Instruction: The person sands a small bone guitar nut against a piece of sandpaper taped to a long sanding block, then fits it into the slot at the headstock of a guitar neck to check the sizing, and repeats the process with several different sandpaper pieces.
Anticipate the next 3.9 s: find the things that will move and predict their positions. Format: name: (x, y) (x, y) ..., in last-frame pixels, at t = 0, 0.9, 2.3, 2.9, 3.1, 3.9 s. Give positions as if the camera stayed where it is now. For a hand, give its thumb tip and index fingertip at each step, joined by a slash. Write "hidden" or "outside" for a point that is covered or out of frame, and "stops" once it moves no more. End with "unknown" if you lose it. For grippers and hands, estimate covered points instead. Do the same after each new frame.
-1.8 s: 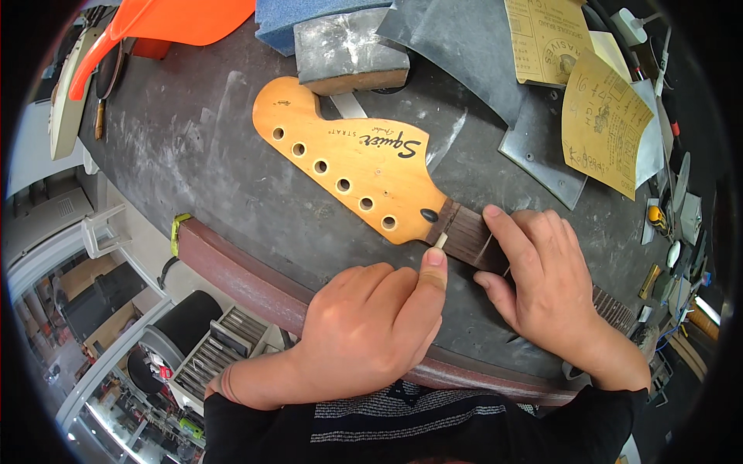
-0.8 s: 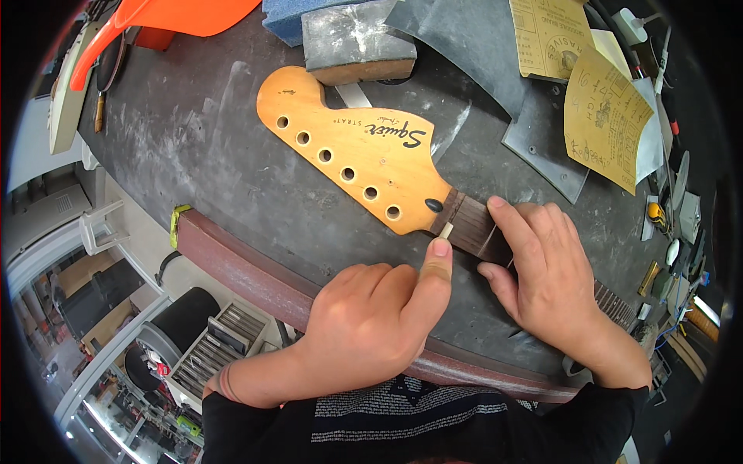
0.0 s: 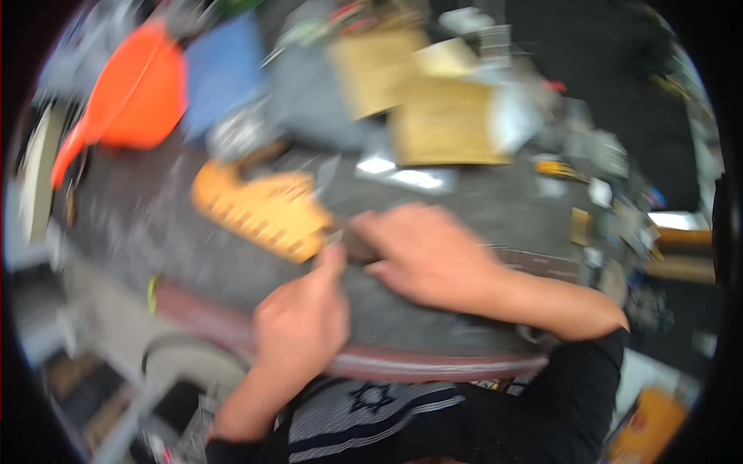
small cream bone guitar nut: (334, 238) (617, 243) (427, 301) (435, 299) (434, 298) (430, 294)
left hand: (327, 288)/(330, 246) (606, 269)/(603, 253) (412, 312)/(407, 299) (416, 303)/(407, 294) stops
right hand: (376, 277)/(364, 226) (663, 214)/(650, 212) unknown

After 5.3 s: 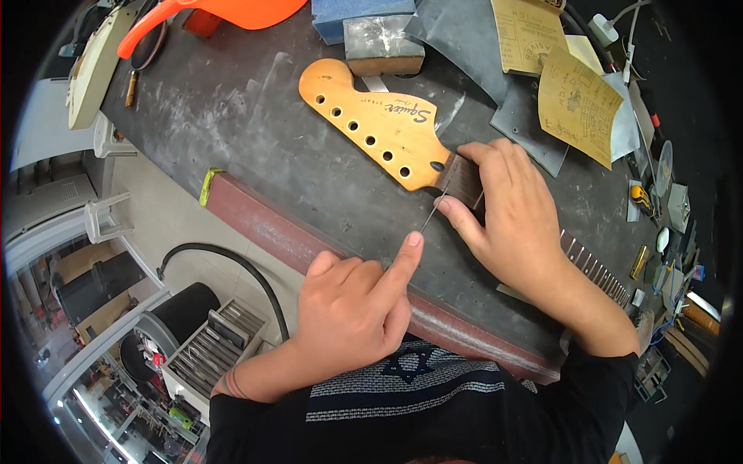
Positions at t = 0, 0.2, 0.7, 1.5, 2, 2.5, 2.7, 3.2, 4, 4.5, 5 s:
thin file with black and yellow handle: (418, 235) (416, 235) (423, 230) (431, 227) (428, 227) (437, 213) (434, 222) (431, 229) (439, 210) (381, 217) hidden
left hand: (386, 283)/(416, 232) (387, 288)/(415, 234) (387, 281)/(419, 227) (392, 283)/(422, 226) (385, 285)/(421, 228) (398, 266)/(430, 212) (394, 278)/(426, 222) (394, 286)/(422, 228) (401, 272)/(430, 215) (391, 259)/(377, 202) (517, 307)/(545, 287)

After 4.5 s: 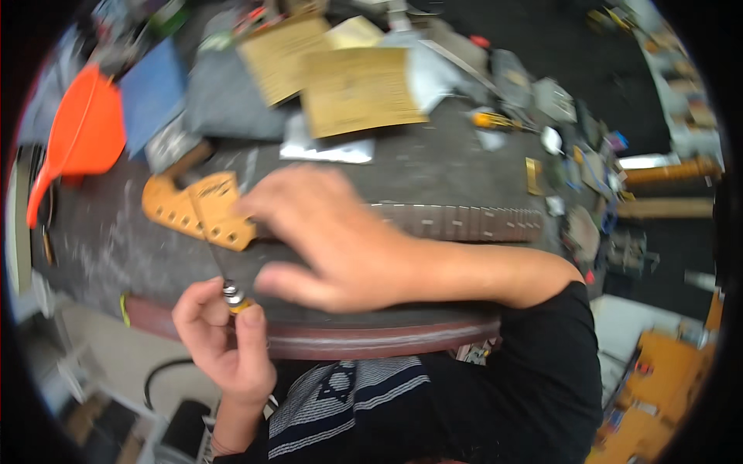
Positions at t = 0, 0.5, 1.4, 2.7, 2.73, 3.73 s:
thin file with black and yellow handle: (226, 282) (694, 137) hidden (672, 67) hidden (645, 209)
long reddish sanding beam: (342, 342) (342, 342) (342, 342) (380, 294) (380, 294) (477, 99)
left hand: (254, 309)/(216, 273) (397, 296)/(409, 265) (322, 371)/(297, 309) (293, 342)/(261, 304) (295, 342)/(262, 304) (388, 102)/(376, 30)

